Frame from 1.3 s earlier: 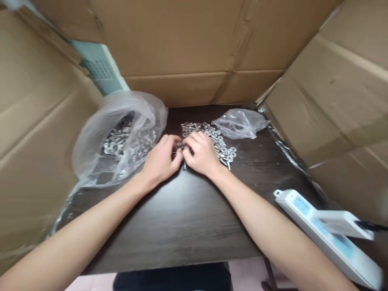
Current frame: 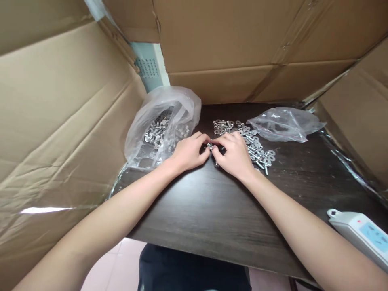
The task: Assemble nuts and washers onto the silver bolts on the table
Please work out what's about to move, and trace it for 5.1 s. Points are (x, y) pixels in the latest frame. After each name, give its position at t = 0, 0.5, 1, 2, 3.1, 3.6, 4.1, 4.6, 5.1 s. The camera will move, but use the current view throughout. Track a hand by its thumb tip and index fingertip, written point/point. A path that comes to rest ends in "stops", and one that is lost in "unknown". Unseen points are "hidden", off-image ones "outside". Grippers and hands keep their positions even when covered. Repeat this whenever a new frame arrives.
left hand: (207, 148)/(209, 144) (210, 146)/(207, 145) (208, 146)/(211, 142) (209, 146)/(214, 142) (209, 145)/(212, 142) (207, 151)/(214, 140) (210, 146)/(211, 145) (211, 145)/(212, 143) (212, 147)/(217, 137)
right hand: (214, 145)/(208, 144) (214, 146)/(210, 145) (213, 145)/(211, 144) (217, 147)/(217, 145) (218, 146)/(215, 144) (234, 142)/(227, 145) (214, 146)/(215, 145) (216, 145)/(215, 146) (219, 143)/(215, 144)

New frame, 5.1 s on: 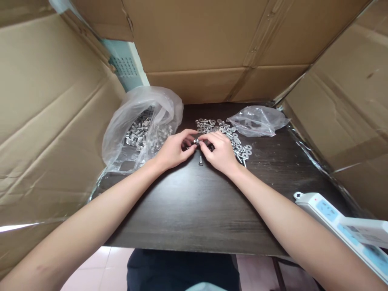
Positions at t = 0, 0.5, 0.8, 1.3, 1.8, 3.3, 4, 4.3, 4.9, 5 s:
silver bolt: (196, 141) (196, 141) (195, 142) (195, 141) (197, 143) (191, 142) (190, 134) (189, 132) (192, 136) (192, 136)
small silver nut: (197, 141) (197, 141) (196, 142) (196, 141) (196, 143) (190, 142) (188, 134) (187, 133) (191, 136) (191, 136)
left hand: (195, 146)/(198, 136) (195, 146)/(198, 140) (196, 146)/(198, 142) (196, 146)/(198, 142) (196, 146)/(198, 142) (192, 146)/(192, 141) (190, 138)/(188, 135) (191, 135)/(188, 136) (193, 139)/(192, 136) (194, 140)/(193, 136)

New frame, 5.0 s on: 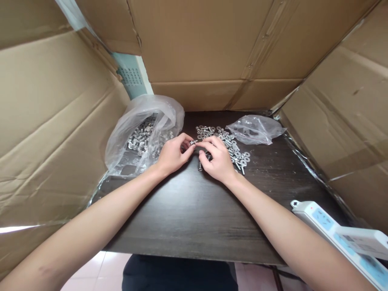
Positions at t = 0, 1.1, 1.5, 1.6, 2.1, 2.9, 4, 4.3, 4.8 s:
silver bolt: (193, 142) (194, 142) (198, 146) stops
small silver nut: (192, 142) (194, 142) (197, 146) stops
left hand: (194, 146)/(193, 142) (194, 146)/(195, 141) (198, 151)/(199, 145) stops
right hand: (201, 150)/(194, 145) (203, 149)/(196, 146) (203, 147)/(200, 150) (203, 146)/(201, 153) (203, 147)/(202, 151) (204, 149)/(203, 150) (202, 148)/(200, 150) (202, 148)/(202, 153) (202, 149)/(202, 153)

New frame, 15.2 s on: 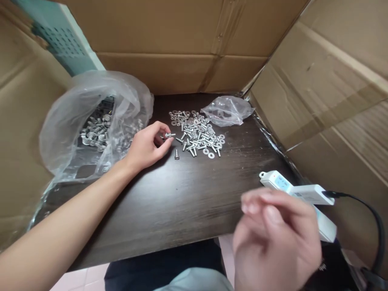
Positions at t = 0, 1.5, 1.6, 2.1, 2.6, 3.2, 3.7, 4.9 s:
silver bolt: (170, 136) (167, 136) (168, 136) (159, 132) (187, 131) (184, 121) (178, 132) (174, 134)
small silver nut: (167, 136) (166, 136) (166, 136) (158, 132) (185, 131) (182, 121) (177, 132) (172, 134)
white and blue power strip with charger: (297, 204) (310, 184) (318, 185) (293, 166) (285, 165) (288, 173) stops
left hand: (172, 140)/(169, 135) (171, 140)/(167, 135) (170, 140)/(166, 135) (162, 136)/(158, 132) (190, 135)/(185, 130) (185, 126)/(183, 121) (177, 137)/(177, 132) (174, 138)/(173, 132)
right hand: (262, 199)/(260, 198) (318, 201)/(318, 198) (320, 199)/(321, 197) (297, 178)/(299, 180) (291, 183)/(285, 174) (213, 142)/(217, 138) (186, 132)/(180, 130) unknown

